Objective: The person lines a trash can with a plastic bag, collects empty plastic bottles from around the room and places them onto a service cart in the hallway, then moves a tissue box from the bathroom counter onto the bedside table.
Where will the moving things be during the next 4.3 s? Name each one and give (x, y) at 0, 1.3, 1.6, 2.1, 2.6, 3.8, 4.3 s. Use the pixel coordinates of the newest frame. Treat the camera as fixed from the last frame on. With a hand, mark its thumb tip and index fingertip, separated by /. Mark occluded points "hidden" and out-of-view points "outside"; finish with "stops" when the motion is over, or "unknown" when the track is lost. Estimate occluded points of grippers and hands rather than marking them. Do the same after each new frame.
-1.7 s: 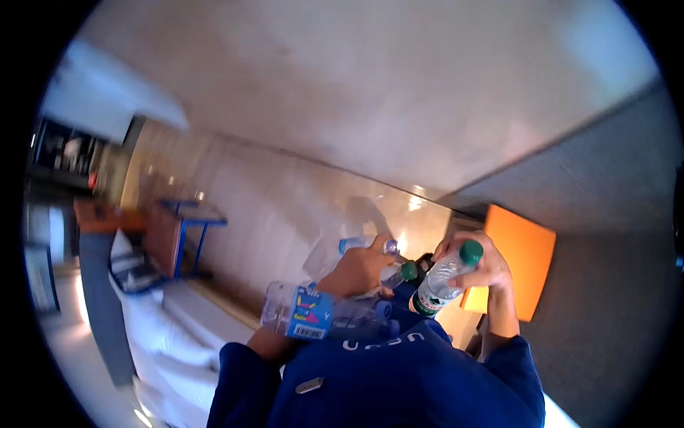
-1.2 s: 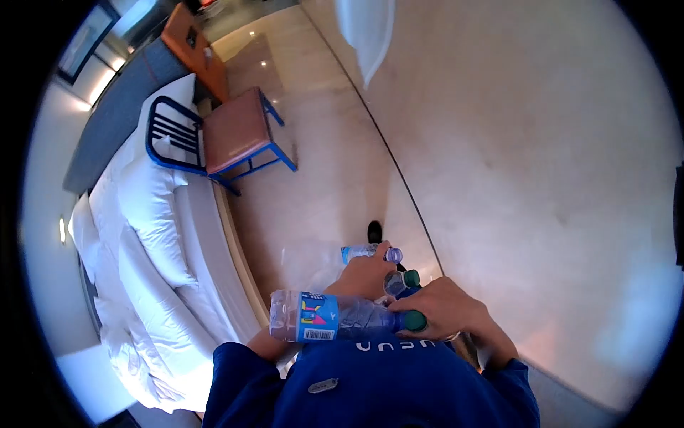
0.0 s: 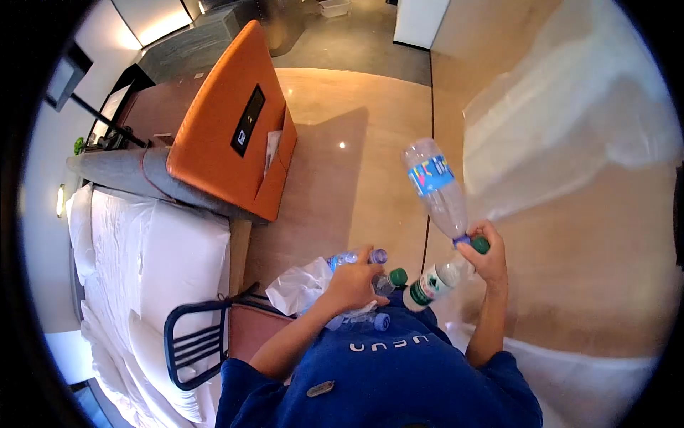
green-label water bottle: (438, 279) outside outside outside outside stops
clear bottle with colorful blue label: (437, 190) outside outside outside outside outside outside
clear bottle with blue cap: (358, 322) (366, 15) outside outside hidden hidden outside
pair of green-capped and blue-capped bottles: (370, 272) (366, 7) outside outside outside outside outside
crumpled clear plastic bag: (298, 287) (330, 13) outside outside outside outside outside
left hand: (383, 304)/(380, 275) (374, 10)/(372, 9) outside outside outside outside outside
right hand: (460, 247)/(470, 236) outside outside outside outside outside outside

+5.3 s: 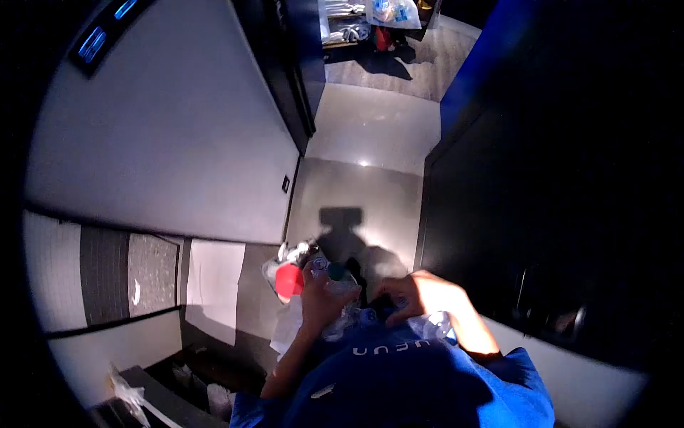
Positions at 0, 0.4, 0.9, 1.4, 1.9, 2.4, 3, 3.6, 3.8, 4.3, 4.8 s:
clear bottle with colorful blue label: (431, 324) (448, 148) (442, 30) outside (428, 23) hidden hidden hidden hidden hidden hidden
clear bottle with blue cap: (358, 321) (353, 157) (401, 24) outside (402, 15) outside outside hidden hidden hidden hidden
pair of green-capped and blue-capped bottles: (332, 287) (329, 154) (354, 38) (384, 8) (379, 9) outside outside outside outside outside outside
crumpled clear plastic bag: (287, 327) (296, 190) (327, 61) (347, 4) (348, 7) outside outside outside outside outside outside
left hand: (357, 292)/(333, 272) (353, 153)/(333, 148) (355, 34)/(346, 34) (388, 9)/(379, 1) (382, 5)/(371, 9) outside outside outside outside outside outside
right hand: (391, 325)/(378, 296) (369, 160)/(358, 148) (419, 22)/(418, 19) outside (405, 13)/(410, 13) outside outside (393, 10)/(394, 9) (393, 17)/(392, 18) (409, 7)/(410, 8) (417, 2)/(415, 2)

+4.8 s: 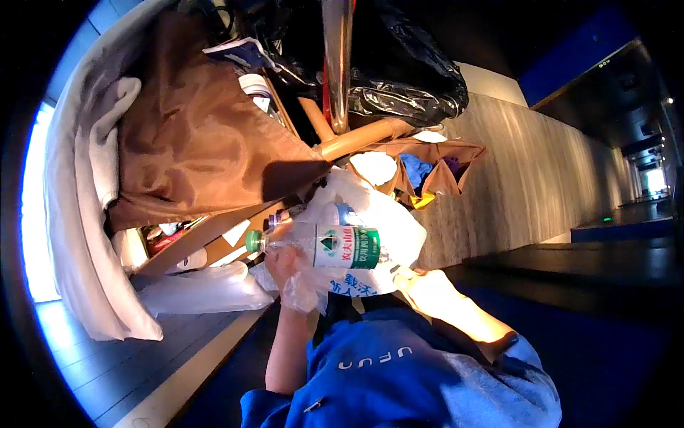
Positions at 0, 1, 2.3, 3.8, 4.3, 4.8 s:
pair of green-capped and blue-capped bottles: (324, 242) (362, 249) hidden hidden hidden hidden
crumpled clear plastic bag: (299, 289) (306, 319) (471, 372) outside outside outside
left hand: (302, 250)/(291, 229) (380, 281)/(351, 247) (430, 370)/(422, 371) outside outside outside
right hand: (406, 287)/(403, 284) (440, 33)/(431, 36) unknown

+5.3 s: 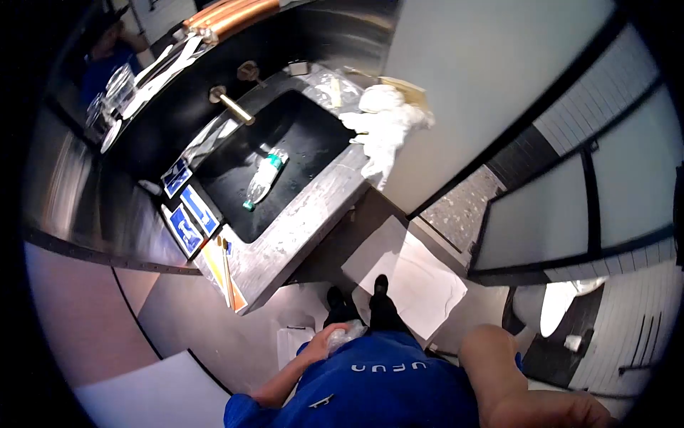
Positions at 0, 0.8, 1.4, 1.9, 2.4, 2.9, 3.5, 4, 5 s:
crumpled clear plastic bag: (345, 335) (321, 371) hidden hidden hidden hidden hidden hidden hidden
brown leather tissue box: (242, 16) (242, 16) (242, 16) (242, 16) (242, 16) (242, 16) (240, 32) (256, 120) outside
left hand: (348, 345)/(348, 329) (315, 390)/(316, 380) (371, 368)/(369, 366) (372, 352)/(375, 350) (385, 335)/(387, 333) (309, 287)/(306, 278) (242, 43)/(244, 52) (300, 173)/(299, 193) outside

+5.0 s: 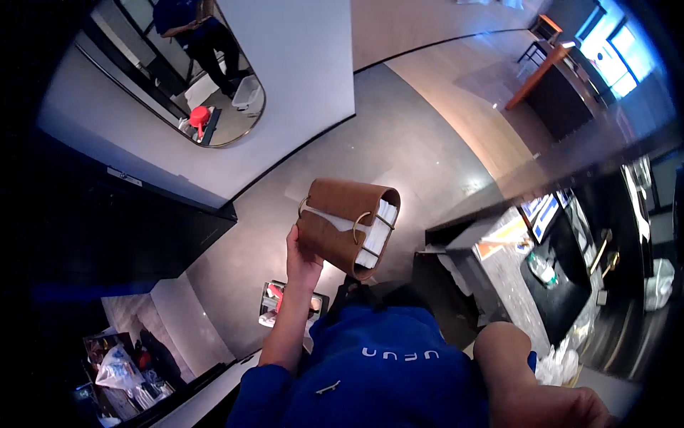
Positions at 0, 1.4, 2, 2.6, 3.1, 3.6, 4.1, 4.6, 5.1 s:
brown leather tissue box: (347, 226) (490, 26) (571, 69) (629, 123) (645, 149) (640, 170) (635, 174) (629, 179) (629, 177)
left hand: (292, 226)/(311, 216) (455, 38)/(461, 48) (541, 66)/(541, 77) (608, 118)/(605, 123) (623, 143)/(621, 146) (621, 172)/(619, 175) (617, 177)/(616, 180) stops

